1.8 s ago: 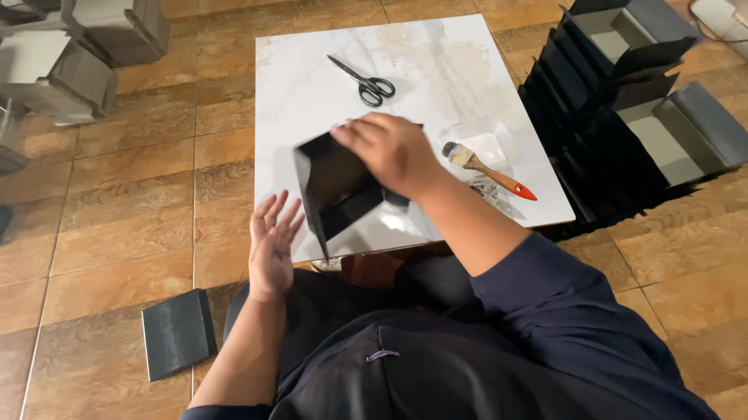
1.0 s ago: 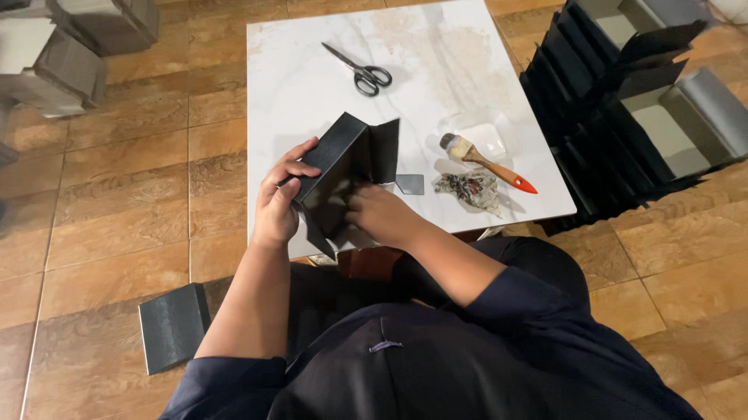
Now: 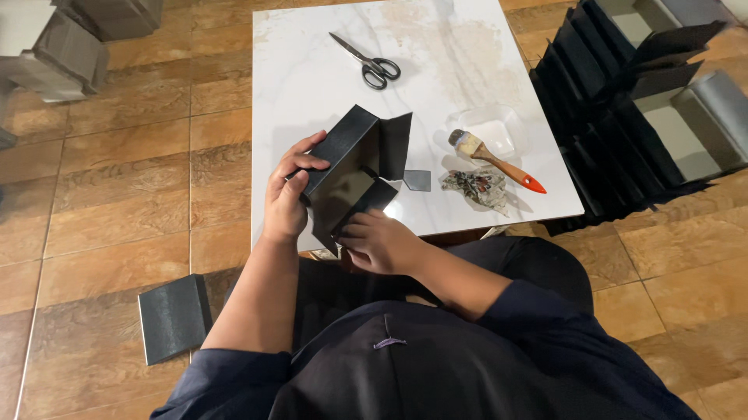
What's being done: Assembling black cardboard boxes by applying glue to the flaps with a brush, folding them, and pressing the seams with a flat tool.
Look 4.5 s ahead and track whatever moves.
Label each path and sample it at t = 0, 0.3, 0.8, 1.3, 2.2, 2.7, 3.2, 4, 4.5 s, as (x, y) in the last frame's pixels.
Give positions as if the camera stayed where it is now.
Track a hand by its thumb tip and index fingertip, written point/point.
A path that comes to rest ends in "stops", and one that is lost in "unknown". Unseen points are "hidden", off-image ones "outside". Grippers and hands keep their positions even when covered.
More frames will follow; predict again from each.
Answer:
glue brush with orange-tipped handle: (496, 160) (496, 160) (496, 160) (496, 157) (534, 114) (565, 122) (388, 217) (365, 210) (377, 205)
right hand: (346, 250)/(345, 245) (359, 190)/(365, 190) (392, 192)/(393, 193) (505, 196)/(507, 166) (537, 97)/(550, 92) (583, 116)/(589, 114) (394, 216)/(373, 205) (350, 213)/(355, 206) (364, 202)/(365, 200)

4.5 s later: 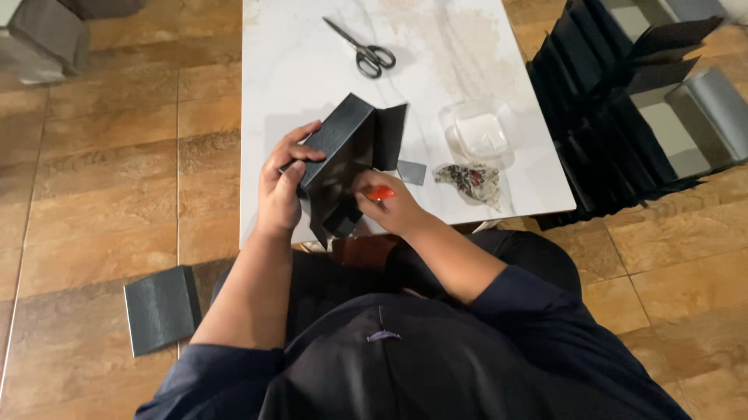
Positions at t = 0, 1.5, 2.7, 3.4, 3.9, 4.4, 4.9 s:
glue brush with orange-tipped handle: (368, 196) (375, 171) (358, 188) (365, 162) (359, 162) (364, 223) (356, 231)
left hand: (302, 165)/(324, 157) (307, 199)/(313, 162) (311, 193)/(315, 161) (314, 191)/(316, 160) (313, 192)/(315, 161) (311, 195)/(319, 166) (317, 196)/(324, 162)
right hand: (355, 193)/(356, 191) (363, 175)/(365, 168) (346, 193)/(341, 193) (353, 162)/(350, 160) (347, 159)/(353, 154) (347, 231)/(355, 224) (350, 241)/(352, 234)

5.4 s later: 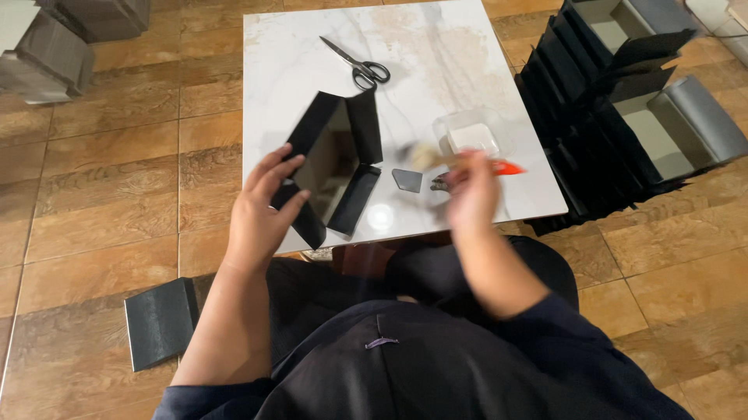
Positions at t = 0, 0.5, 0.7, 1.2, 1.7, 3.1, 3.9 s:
black cardboard box with flaps: (327, 166) (344, 193) stops
glue brush with orange-tipped handle: (458, 161) (483, 162) stops
crumpled patterned rag: (442, 184) (442, 184) (462, 193) (452, 209) (422, 205) (390, 232) (392, 167)
left hand: (309, 194)/(302, 158) (302, 211)/(283, 191) (317, 225)/(285, 195) (391, 207)/(374, 212) (375, 214)/(362, 217) stops
right hand: (476, 154)/(465, 159) (503, 161)/(495, 172) (495, 177)/(491, 182) (448, 211)/(444, 201) (410, 221)/(417, 203) (382, 238)/(386, 238) (388, 171)/(386, 167)

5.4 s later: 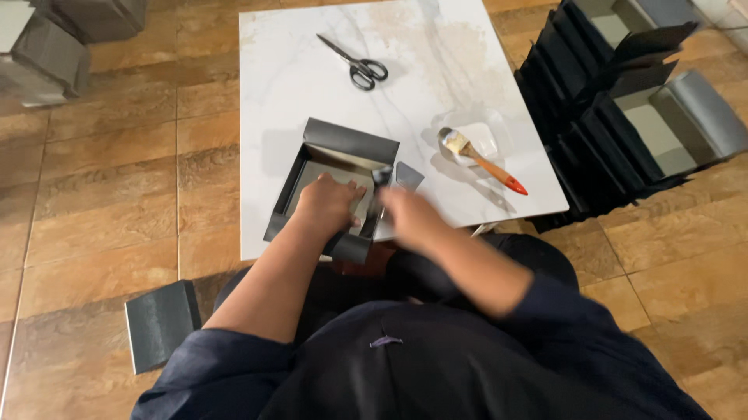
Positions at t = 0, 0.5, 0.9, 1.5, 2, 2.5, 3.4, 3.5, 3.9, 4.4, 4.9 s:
crumpled patterned rag: (382, 181) (372, 238) (383, 180) (371, 231) (381, 184) (384, 175) (384, 173) (386, 174) (390, 172) (390, 205) (391, 230)
left hand: (356, 226)/(360, 192) (360, 227)/(363, 192) (359, 226)/(362, 193) (358, 228)/(362, 192) (356, 227)/(361, 195) (357, 228)/(361, 191) (357, 226)/(362, 192) (357, 226)/(362, 191) (355, 225)/(361, 192) (412, 230)/(390, 184) (377, 214)/(369, 219)
right hand: (383, 209)/(385, 214) (382, 240)/(381, 241) (386, 211)/(387, 216) (383, 242)/(383, 240) (382, 211)/(385, 217) (394, 183)/(383, 178) (393, 181)/(381, 175) (389, 177)/(380, 172) (388, 174)/(383, 168) (399, 200)/(390, 192) (423, 212)/(414, 189)

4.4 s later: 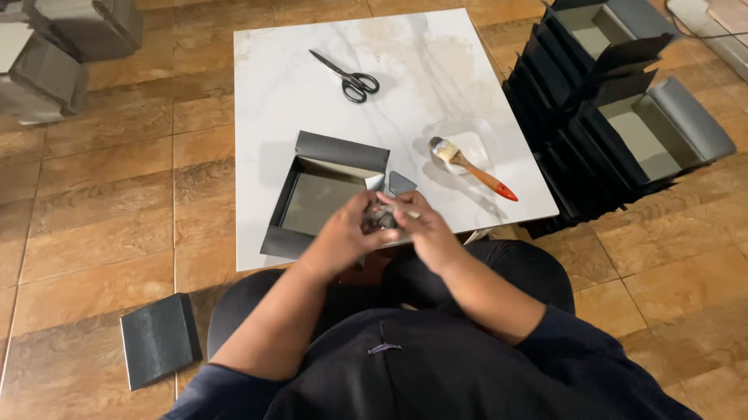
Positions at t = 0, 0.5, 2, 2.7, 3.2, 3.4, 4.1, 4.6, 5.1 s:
black cardboard box with flaps: (326, 198) (327, 202) (327, 187) stops
crumpled patterned rag: (383, 217) (385, 241) (325, 236) (326, 229) (347, 196) (347, 195) (344, 193) (321, 227) (323, 225)
left hand: (406, 241)/(383, 196) (371, 226)/(364, 231) (295, 182)/(313, 164) (297, 186)/(316, 164) (289, 186)/(319, 179) (286, 182)/(317, 175) (279, 184)/(316, 177) (280, 182)/(316, 176) (282, 178)/(315, 176)
right hand: (392, 212)/(383, 205) (416, 223)/(406, 201) (328, 255)/(323, 251) (326, 245)/(328, 257) (356, 205)/(344, 201) (337, 246)/(330, 239) (347, 202)/(352, 203) (332, 247)/(334, 252) (350, 204)/(350, 211)

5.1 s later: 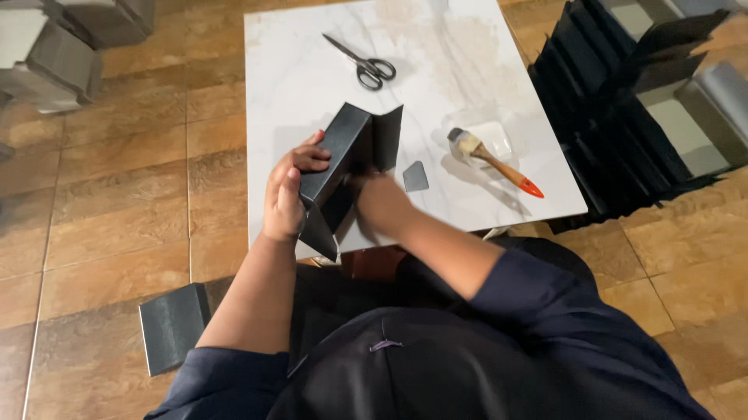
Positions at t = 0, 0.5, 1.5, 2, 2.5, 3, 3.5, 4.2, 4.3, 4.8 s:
crumpled patterned rag: (336, 216) (338, 214) hidden hidden hidden hidden hidden (343, 205) (345, 200) (349, 188)
right hand: (364, 193)/(364, 200) (339, 233)/(343, 237) (335, 221)/(340, 224) (364, 198)/(363, 202) (358, 194)/(358, 189) (356, 185)/(359, 193) (328, 231)/(341, 236) (354, 228)/(350, 222) (351, 221)/(355, 219) (355, 204)/(356, 201)

